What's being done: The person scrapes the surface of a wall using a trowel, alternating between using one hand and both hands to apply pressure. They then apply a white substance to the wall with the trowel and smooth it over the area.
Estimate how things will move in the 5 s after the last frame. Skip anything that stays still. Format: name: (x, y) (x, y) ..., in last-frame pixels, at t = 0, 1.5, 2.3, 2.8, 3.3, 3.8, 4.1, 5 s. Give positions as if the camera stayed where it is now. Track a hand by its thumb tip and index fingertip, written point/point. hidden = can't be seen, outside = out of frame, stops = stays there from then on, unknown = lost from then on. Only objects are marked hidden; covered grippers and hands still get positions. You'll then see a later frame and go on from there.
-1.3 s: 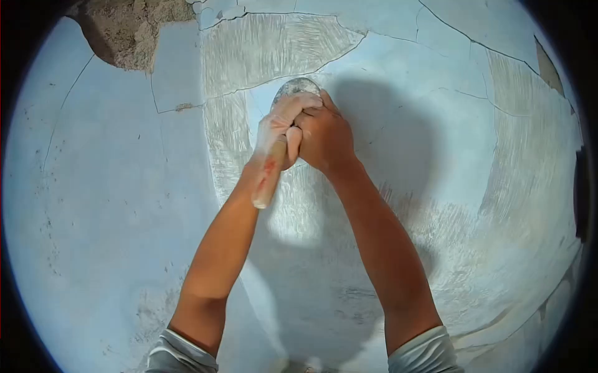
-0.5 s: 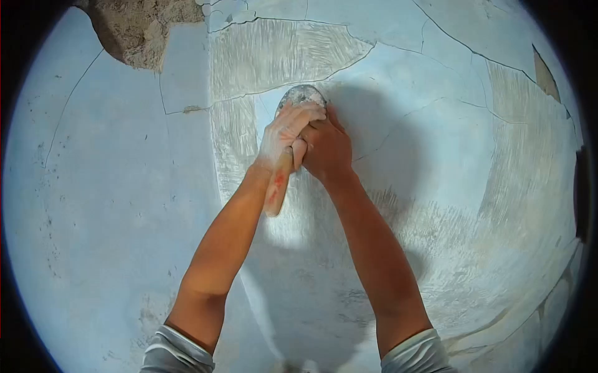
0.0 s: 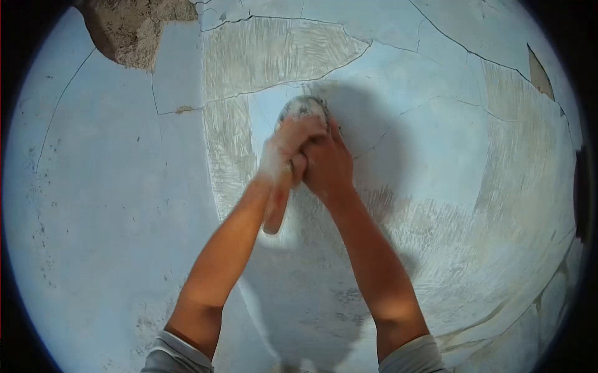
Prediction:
oval trowel with wooden handle: (291, 159) (288, 177) (290, 169) (283, 142) (276, 143) (285, 166) (269, 135) (275, 164)
left hand: (308, 152)/(321, 133) (304, 169)/(322, 148) (302, 160)/(322, 140) (302, 133)/(316, 118) (290, 135)/(308, 114) (296, 156)/(315, 137) (286, 128)/(305, 109) (289, 149)/(304, 129)
right hand: (297, 151)/(297, 139) (296, 162)/(297, 156) (296, 156)/(297, 148) (293, 138)/(294, 131) (287, 138)/(288, 137) (292, 154)/(292, 150) (282, 132)/(282, 128) (282, 150)/(283, 147)

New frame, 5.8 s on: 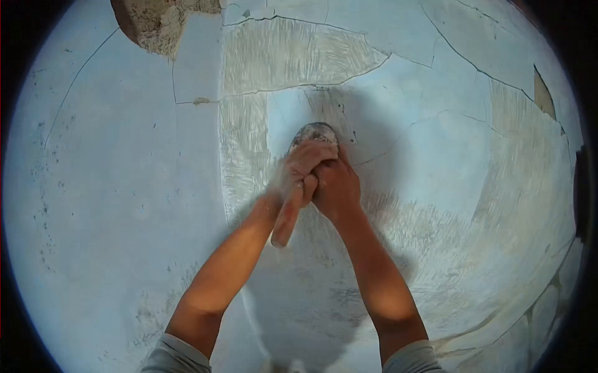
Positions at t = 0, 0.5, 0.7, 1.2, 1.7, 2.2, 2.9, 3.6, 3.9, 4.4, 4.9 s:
oval trowel with wooden handle: (302, 179) (302, 170) (299, 154) (304, 203) (308, 174) (306, 154) (288, 140) (298, 165) (300, 183) (289, 142) (301, 156)
left hand: (320, 172)/(333, 155) (323, 155)/(334, 143) (313, 146)/(331, 131) (319, 198)/(331, 181) (317, 162)/(332, 153) (312, 145)/(326, 138) (297, 126)/(311, 128) (305, 148)/(318, 150) (307, 166)/(318, 164) (297, 132)/(303, 130) (313, 144)/(323, 144)
right hand: (303, 164)/(303, 156) (307, 156)/(306, 151) (306, 146)/(305, 144) (312, 198)/(307, 188) (372, 307)/(370, 299) (442, 123)/(446, 102) (437, 121)/(442, 98) (436, 128)/(441, 105) stops

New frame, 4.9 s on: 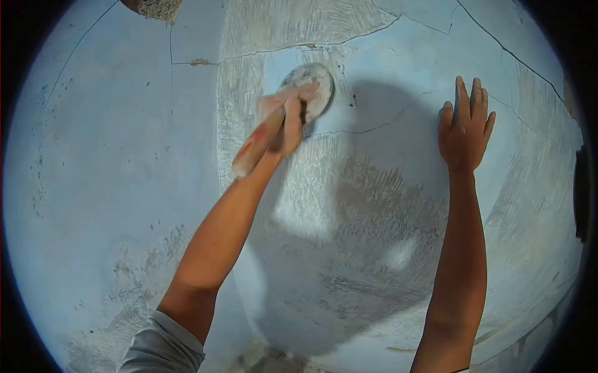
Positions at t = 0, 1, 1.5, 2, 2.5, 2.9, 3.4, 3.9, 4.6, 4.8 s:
oval trowel with wooden handle: (286, 114) (284, 116) (306, 100) (294, 152) (277, 129) (267, 118) (271, 91) (276, 113) (268, 91) (277, 103)
left hand: (299, 101)/(313, 103) (294, 96)/(310, 100) (320, 95)/(330, 93) (306, 138)/(317, 129) (281, 111)/(298, 110) (282, 98)/(301, 107) (277, 70)/(298, 81) (282, 86)/(307, 89) (275, 73)/(299, 73) (280, 79)/(302, 83)

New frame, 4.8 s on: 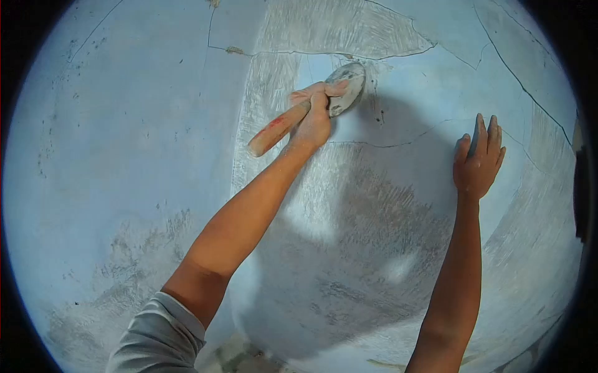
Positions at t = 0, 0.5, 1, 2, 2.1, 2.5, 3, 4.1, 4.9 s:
oval trowel with wooden handle: (311, 105) (307, 98) (298, 111) (303, 99) (306, 93) (303, 98) (306, 135) (310, 120) (307, 130)
left hand: (319, 83)/(338, 91) (319, 83)/(338, 86) (308, 92)/(326, 94) (313, 81)/(332, 89) (316, 77)/(334, 87) (314, 85)/(330, 93) (312, 115)/(333, 118) (320, 105)/(327, 112) (318, 118)/(329, 123)

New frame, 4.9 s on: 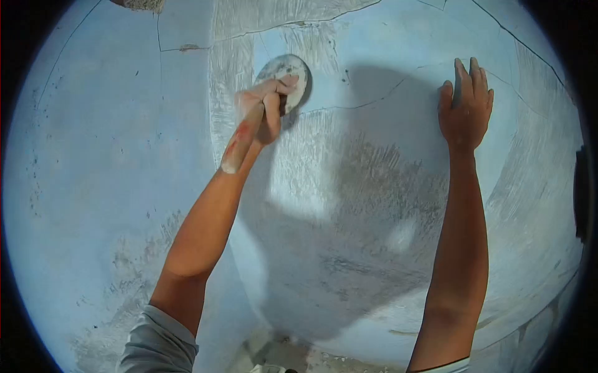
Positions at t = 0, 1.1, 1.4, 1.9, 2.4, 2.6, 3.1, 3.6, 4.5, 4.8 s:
oval trowel with wooden handle: (267, 106) (286, 127) (286, 117) (277, 121) (258, 62) (257, 94) (270, 289) (197, 344) (250, 235) (266, 102)
left hand: (275, 92)/(289, 94) (305, 110)/(309, 111) (307, 96)/(311, 99) (287, 95)/(296, 100) (263, 44)/(285, 54) (270, 73)/(290, 82) (275, 287)/(287, 287) (204, 335)/(212, 329) (272, 254)/(276, 203) (294, 91)/(289, 48)
right hand: (450, 82)/(457, 61) (449, 84)/(456, 61) (451, 83)/(457, 61) (452, 83)/(457, 61) (453, 84)/(458, 60) (452, 84)/(458, 61) (449, 83)/(456, 60) (337, 279)/(341, 259) (245, 235)/(255, 198) (265, 110)/(271, 48)

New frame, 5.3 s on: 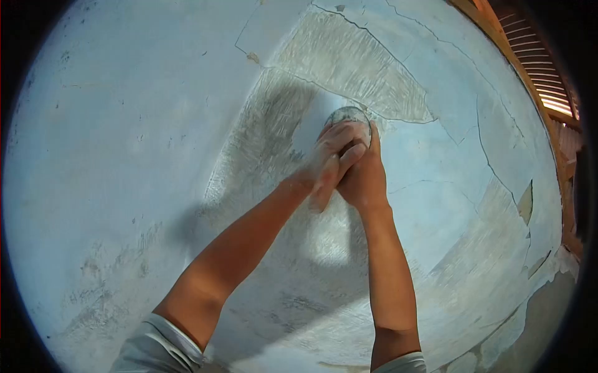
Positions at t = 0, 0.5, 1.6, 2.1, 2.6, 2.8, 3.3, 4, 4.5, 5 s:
oval trowel with wooden handle: (336, 157) (328, 184) (329, 173) (329, 164) (335, 142) (325, 166) (334, 138) (325, 146) (309, 147) (323, 182)
left hand: (360, 153)/(365, 141) (342, 169)/(354, 162) (346, 163)/(353, 154) (345, 154)/(355, 148) (350, 145)/(357, 138) (342, 154)/(352, 148) (353, 129)/(360, 128) (345, 135)/(354, 131) (347, 138)/(338, 103) (358, 197)/(366, 173)
right hand: (332, 161)/(333, 146) (330, 178)/(327, 170) (333, 168)/(330, 160) (333, 163)/(327, 156) (334, 151)/(339, 137) (329, 160)/(327, 149) (338, 140)/(336, 136) (330, 144)/(326, 134) (310, 144)/(316, 131) (316, 185)/(323, 167)

